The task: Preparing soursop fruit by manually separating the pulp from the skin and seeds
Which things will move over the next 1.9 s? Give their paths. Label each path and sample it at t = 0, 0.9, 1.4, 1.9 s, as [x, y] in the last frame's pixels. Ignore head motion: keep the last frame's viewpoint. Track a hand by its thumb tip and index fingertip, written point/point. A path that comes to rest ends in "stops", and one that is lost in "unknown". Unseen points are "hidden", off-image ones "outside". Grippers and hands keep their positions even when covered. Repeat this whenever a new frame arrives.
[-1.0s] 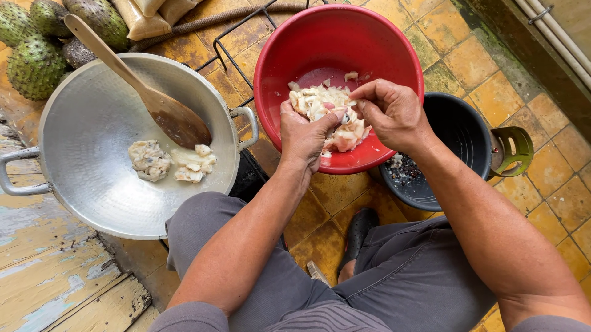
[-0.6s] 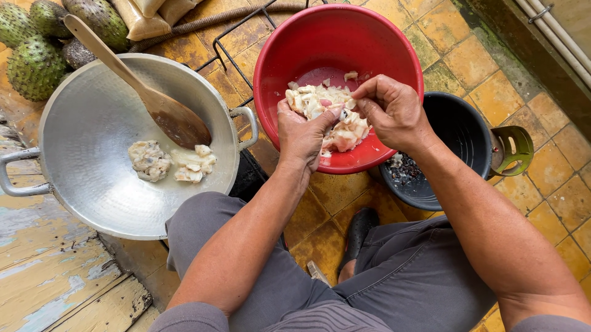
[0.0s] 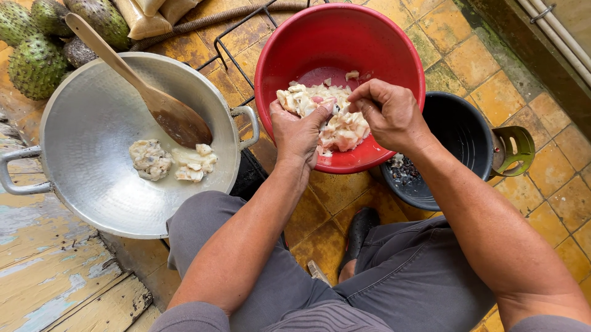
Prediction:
left hand: [332, 105]/[295, 96] [327, 101]/[289, 92] [324, 100]/[288, 94] [320, 100]/[285, 92]
right hand: [359, 103]/[348, 101] [342, 120]/[345, 113] [339, 126]/[345, 118] [344, 119]/[346, 121]

